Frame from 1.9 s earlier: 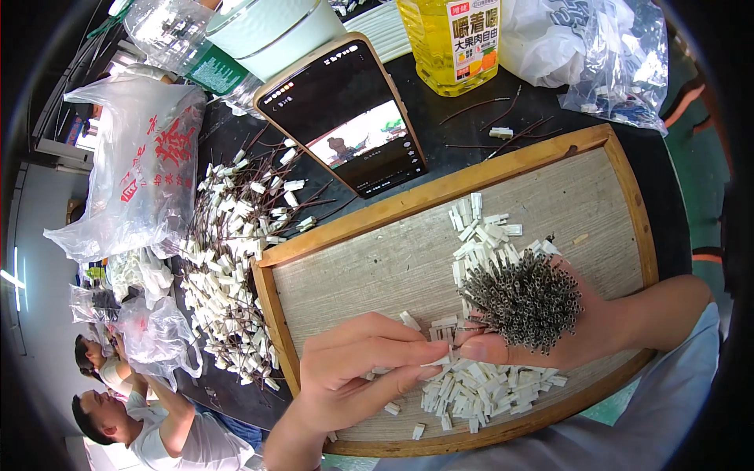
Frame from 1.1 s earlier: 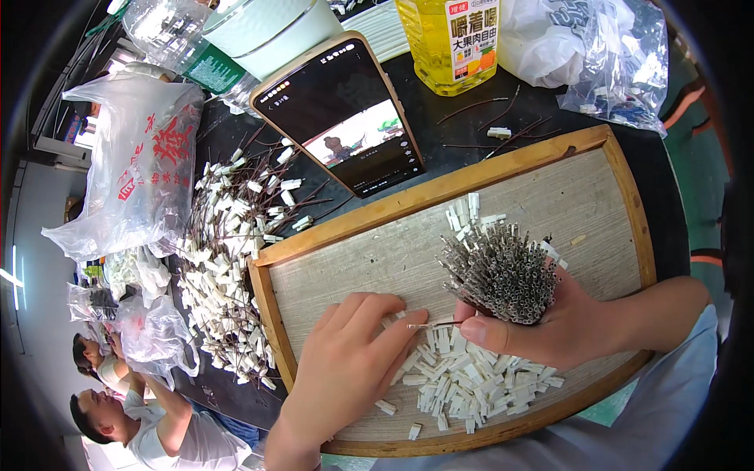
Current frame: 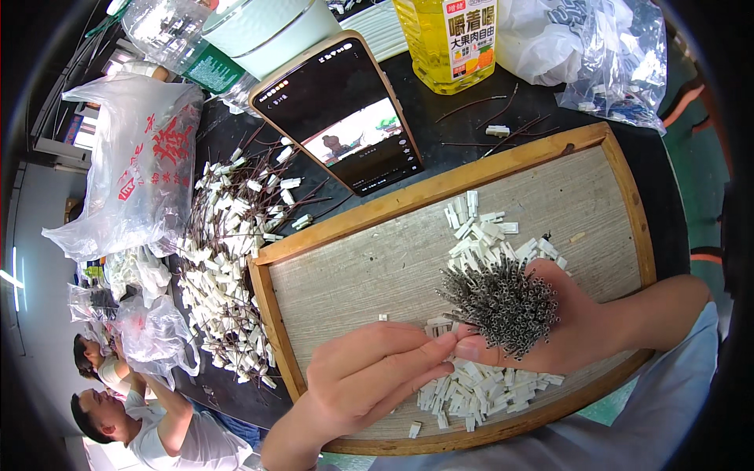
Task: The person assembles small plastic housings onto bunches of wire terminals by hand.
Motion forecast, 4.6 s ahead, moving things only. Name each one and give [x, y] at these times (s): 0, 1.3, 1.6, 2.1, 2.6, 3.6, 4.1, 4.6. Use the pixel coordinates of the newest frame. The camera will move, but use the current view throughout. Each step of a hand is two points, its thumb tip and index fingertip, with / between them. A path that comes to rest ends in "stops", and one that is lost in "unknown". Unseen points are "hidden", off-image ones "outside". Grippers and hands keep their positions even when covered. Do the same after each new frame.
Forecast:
bundle of brown wires with metal terminals: [504, 306] [513, 291] [510, 294] [501, 318] [494, 287] [495, 301] [501, 292] [497, 311]
small white plastic housing: hidden [390, 329] [391, 339] [417, 356] hidden hidden hidden hidden
small white plastic housing: hidden hidden hidden hidden [392, 353] [413, 340] [419, 339] [437, 356]
left hand: [441, 369]/[443, 339] [393, 352]/[377, 320] [394, 358]/[376, 328] [402, 369]/[394, 350] [386, 365]/[390, 346] [391, 344]/[402, 326] [404, 345]/[407, 327] [422, 363]/[430, 343]
right hand: [473, 359]/[459, 337] [465, 350]/[458, 336] [468, 353]/[453, 337] [469, 372]/[446, 350] [465, 352]/[469, 341] [466, 365]/[442, 331] [469, 362]/[450, 331] [468, 370]/[447, 347]

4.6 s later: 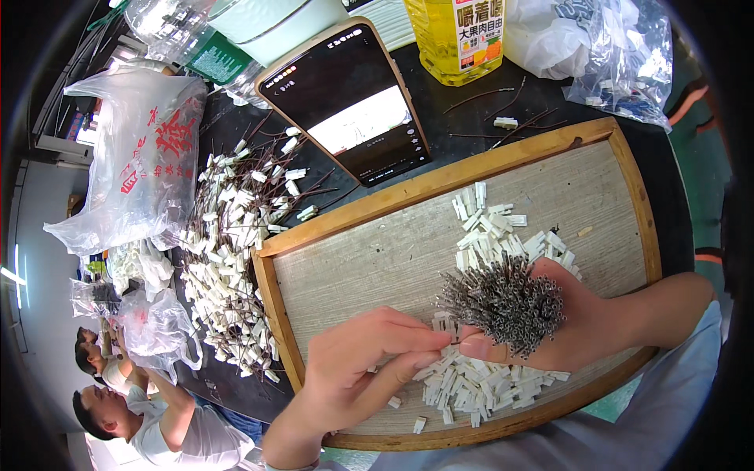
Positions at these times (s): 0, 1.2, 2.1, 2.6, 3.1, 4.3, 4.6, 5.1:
bundle of brown wires with metal terminals: [507, 304] [507, 281] [505, 283] [500, 300] [500, 294] [507, 286] [509, 271] [503, 274]
small white plastic housing: hidden [388, 336] [432, 341] [438, 349] [431, 347] [402, 333] [413, 340] [299, 291]
left hand: [430, 357]/[439, 336] [399, 339]/[397, 308] [421, 358]/[412, 343] [429, 364]/[426, 353] [424, 357]/[419, 334] [396, 346]/[380, 328] [406, 358]/[385, 353] [304, 301]/[286, 311]
right hand: [477, 364]/[456, 341] [473, 346]/[476, 348] [474, 353]/[463, 334] [469, 342]/[477, 351] [479, 362]/[457, 335] [473, 352]/[459, 328] [476, 340]/[463, 318] [469, 339]/[458, 320]

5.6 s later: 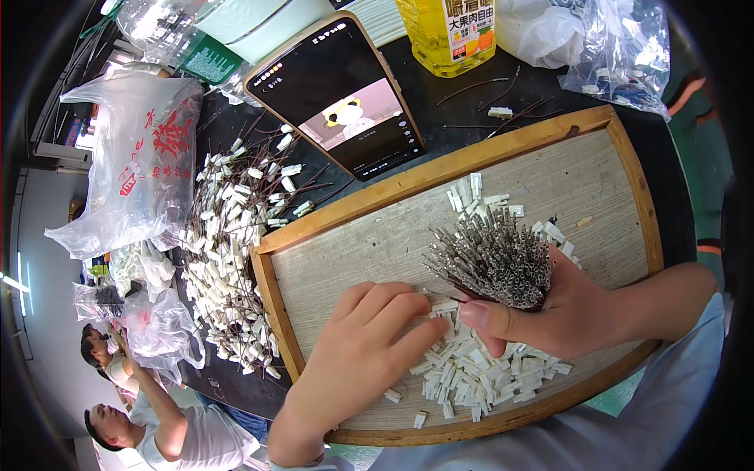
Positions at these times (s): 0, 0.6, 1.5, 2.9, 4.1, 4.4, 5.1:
bundle of brown wires with metal terminals: [495, 263] [512, 269] [494, 259] [499, 218] [502, 233] [514, 236] [521, 266]
small white plastic housing: hidden [394, 327] [446, 321] hidden hidden hidden hidden
small white plastic housing: hidden hidden hidden hidden [423, 294] [398, 300] [426, 312]
left hand: [419, 347]/[434, 328] [381, 337]/[367, 318] [432, 328]/[442, 313] [233, 259]/[207, 235] [419, 310]/[422, 281] [402, 316]/[403, 279] [425, 329]/[431, 293]
right hand: [470, 323]/[470, 320] [470, 340]/[466, 324] [464, 322]/[470, 303] [473, 276]/[488, 296] [477, 286]/[459, 300] [473, 301]/[472, 296] [478, 324]/[474, 308]

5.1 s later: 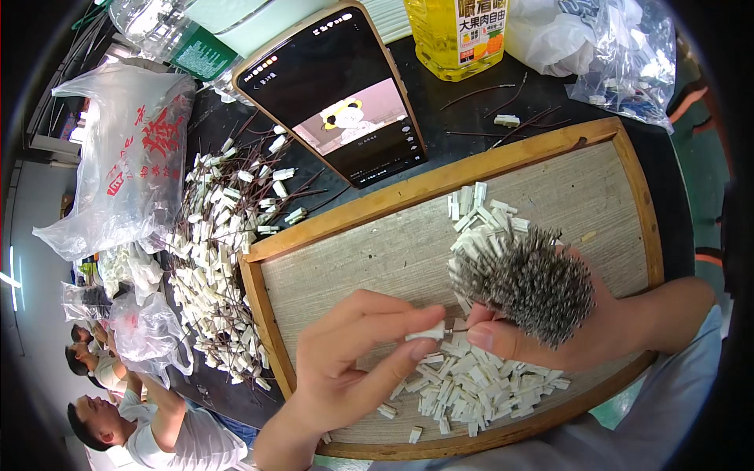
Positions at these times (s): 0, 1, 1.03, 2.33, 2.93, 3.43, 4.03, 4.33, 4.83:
bundle of brown wires with metal terminals: [528, 285] [512, 262] [518, 259] [534, 284] [529, 288] [515, 266] [517, 262] [528, 267] [538, 279]
small white plastic housing: [426, 332] [382, 322] [347, 307] hidden hidden hidden hidden hidden hidden
small white plastic housing: hidden hidden hidden [412, 346] [440, 363] hidden hidden hidden hidden
small white plastic housing: hidden hidden hidden hidden hidden hidden [414, 290] [400, 274] [400, 274]
left hand: [424, 348]/[432, 313] [368, 331]/[367, 299] [347, 320]/[342, 288] [422, 360]/[425, 329] [429, 373]/[409, 361] [222, 265]/[184, 241] [411, 329]/[414, 308] [400, 332]/[387, 303] [408, 362]/[419, 327]
right hand: [481, 346]/[477, 328] [474, 324]/[474, 325] [479, 316]/[476, 318] [474, 354]/[464, 334] [475, 353]/[469, 333] [474, 329]/[465, 313] [480, 315]/[471, 311] [479, 331]/[476, 315] [479, 345]/[479, 327]

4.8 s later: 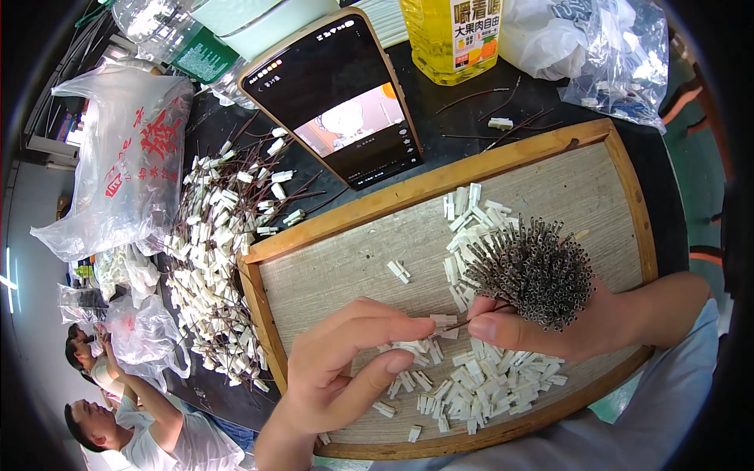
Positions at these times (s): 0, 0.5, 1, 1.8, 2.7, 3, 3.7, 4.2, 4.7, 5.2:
bundle of brown wires with metal terminals: [533, 274] [526, 301] [505, 263] [507, 262] [513, 316] [501, 326] [507, 274] [509, 273] [517, 285] [505, 311]
small white plastic housing: [406, 344] [444, 351] hidden hidden hidden hidden hidden hidden hidden hidden
small white plastic housing: [398, 272] [398, 272] [398, 272] [408, 297] [438, 359] [438, 362] hidden hidden hidden hidden
small white plastic housing: hidden hidden [354, 309] [354, 309] [354, 309] [354, 309] [354, 309] [356, 309] [400, 358] hidden
left hand: [407, 358]/[418, 323] [434, 360]/[445, 328] [213, 259]/[196, 236] [393, 323]/[405, 290] [443, 374]/[435, 346] [440, 383]/[425, 354] [246, 291]/[246, 300] [359, 318]/[358, 294] [418, 372]/[405, 339] [449, 369]/[438, 353]
right hand: [476, 339]/[477, 322] [475, 349]/[472, 332] [471, 313]/[458, 298] [473, 321]/[466, 312] [478, 365]/[460, 345] [478, 376]/[449, 350] [470, 327]/[466, 324] [468, 323]/[463, 316] [468, 350]/[464, 337] [474, 359]/[458, 339]

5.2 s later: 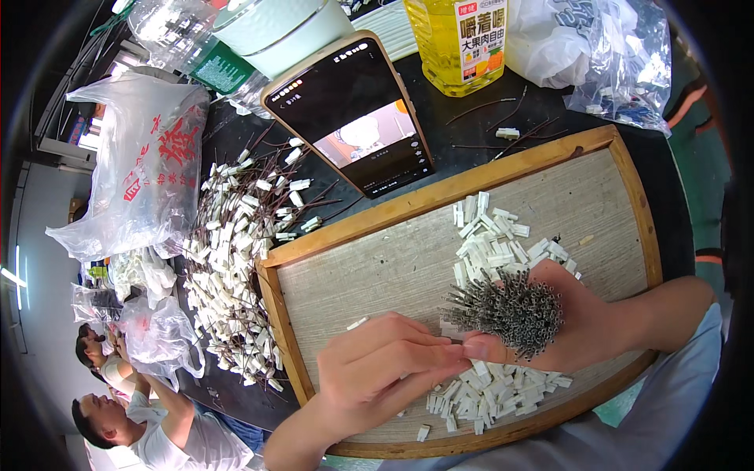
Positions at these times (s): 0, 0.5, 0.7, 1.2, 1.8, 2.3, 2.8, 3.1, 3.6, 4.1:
bundle of brown wires with metal terminals: [509, 313] [505, 277] [505, 277] [515, 279] [519, 296] [515, 310] [507, 317] [510, 307] [503, 283] [506, 278]
small white plastic housing: [357, 323] [357, 323] [357, 323] [355, 309] [435, 352] [449, 352] [453, 357] [453, 354] [231, 276] hidden
left hand: [456, 369]/[446, 352] [241, 264]/[209, 247] [352, 337]/[342, 308] [362, 323]/[359, 303] [419, 367]/[419, 343] [431, 369]/[431, 353] [440, 375]/[438, 357] [441, 372]/[433, 356] [221, 283]/[219, 286] [432, 353]/[449, 325]
right hand: [480, 359]/[465, 340] [472, 326]/[476, 324] [476, 329]/[485, 335] [478, 339]/[471, 325] [480, 356]/[468, 338] [487, 359]/[471, 358] [473, 361]/[471, 357] [479, 365]/[474, 358] [469, 349]/[466, 333] [479, 338]/[461, 322]

